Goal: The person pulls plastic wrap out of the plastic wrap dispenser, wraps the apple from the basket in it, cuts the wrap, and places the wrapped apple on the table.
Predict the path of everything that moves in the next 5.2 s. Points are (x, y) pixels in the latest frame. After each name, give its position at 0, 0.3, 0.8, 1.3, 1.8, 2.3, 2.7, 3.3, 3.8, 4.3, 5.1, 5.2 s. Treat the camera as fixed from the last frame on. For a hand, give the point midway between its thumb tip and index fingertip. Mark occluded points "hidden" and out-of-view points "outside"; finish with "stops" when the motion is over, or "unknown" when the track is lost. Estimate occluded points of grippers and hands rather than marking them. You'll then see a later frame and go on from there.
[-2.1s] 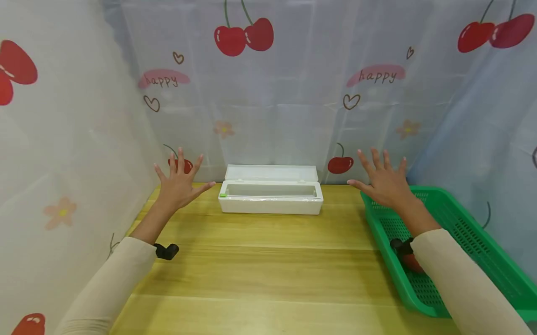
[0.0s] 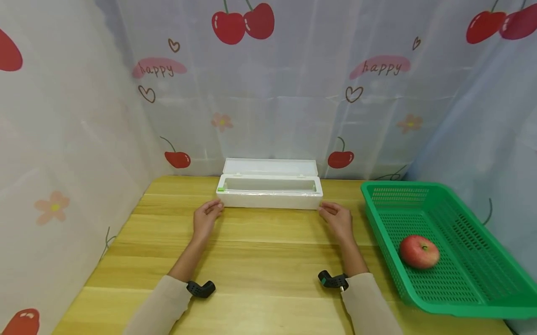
clear plastic wrap sheet: (269, 195) (269, 195) (269, 195) (268, 198) (269, 200) (270, 201) (270, 200) (270, 200) (270, 204) (270, 206) stops
left hand: (223, 202) (225, 203) (227, 205) (227, 206) (228, 207) (234, 202) (234, 203) (231, 205) (231, 207) (230, 209) (226, 215) (226, 216)
right hand: (322, 206) (318, 207) (314, 207) (315, 208) (316, 210) (316, 210) (315, 206) (311, 209) (314, 208) (316, 211) stops

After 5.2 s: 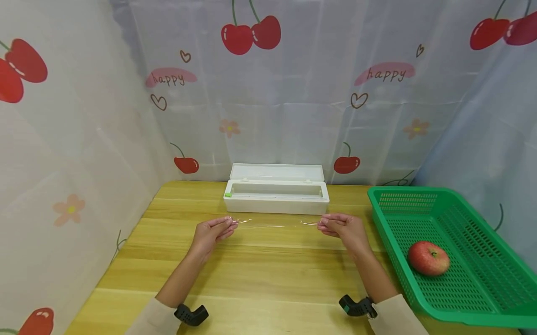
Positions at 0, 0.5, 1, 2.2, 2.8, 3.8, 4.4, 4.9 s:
clear plastic wrap sheet: (277, 212) (277, 215) (277, 217) (277, 222) (277, 225) (276, 238) (277, 242) (277, 245)
left hand: (233, 220) (231, 222) (229, 224) (225, 233) (221, 238) (222, 266) (225, 278) (224, 277)
right hand: (325, 218) (327, 222) (329, 228) (336, 237) (340, 242) (338, 273) (332, 282) (330, 287)

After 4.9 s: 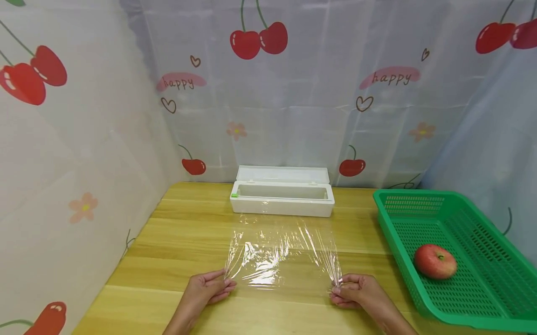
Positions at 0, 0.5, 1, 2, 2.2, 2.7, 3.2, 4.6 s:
left hand: (230, 276) (230, 272) (229, 270) (226, 269) (236, 269) (241, 261) stops
right hand: (335, 288) (333, 286) (333, 288) (349, 287) (355, 276) (394, 249) (424, 240) (442, 249)

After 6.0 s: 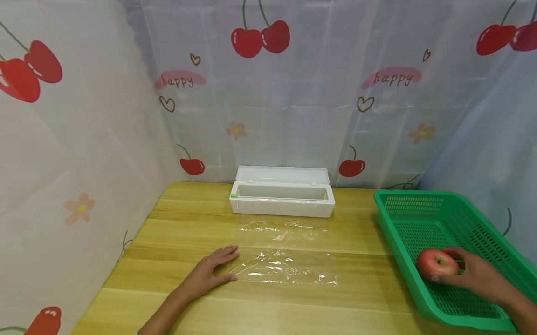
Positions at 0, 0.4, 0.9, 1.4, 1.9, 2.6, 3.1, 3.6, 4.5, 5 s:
red apple: (438, 266) (443, 256) (451, 244) (422, 237) (374, 234) (331, 227) (306, 228) (292, 228) (283, 230) (282, 232)
right hand: (438, 261) (448, 249) (453, 237) (424, 233) (376, 231) (334, 224) (307, 225) (293, 226) (282, 228) (283, 229)

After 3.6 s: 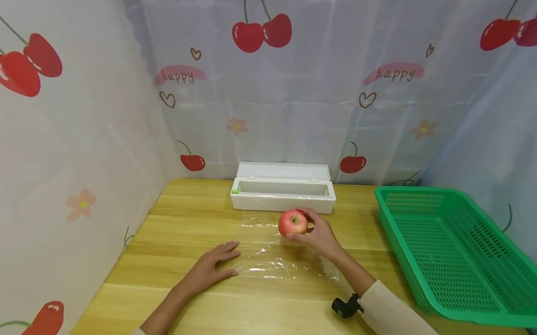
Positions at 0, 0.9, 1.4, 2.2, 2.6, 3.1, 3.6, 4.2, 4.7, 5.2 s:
red apple: (293, 224) (284, 227) stops
left hand: (241, 263) (241, 263) (241, 263) (241, 263) (241, 263) (241, 264) (239, 268) (238, 269) (237, 258) (238, 241)
right hand: (294, 222) (283, 225) (284, 226) (308, 237) (319, 256) (328, 267) (328, 269) (330, 269) (334, 258) (334, 240)

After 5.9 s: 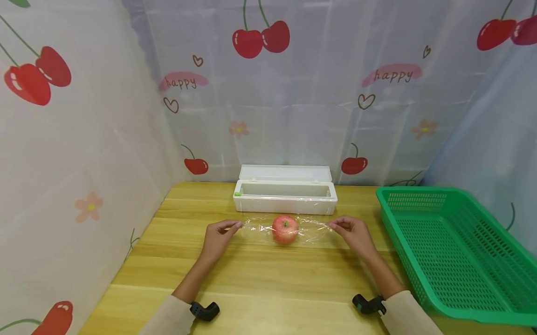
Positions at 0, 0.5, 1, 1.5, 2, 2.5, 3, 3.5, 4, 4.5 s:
left hand: (244, 224) (245, 221) (245, 225) (242, 225) (244, 218) (279, 239) (282, 233) (283, 230) (284, 228) (285, 225)
right hand: (332, 225) (332, 223) (331, 226) (329, 227) (329, 226) (330, 225) (331, 225) (337, 216) (310, 218) (290, 225)

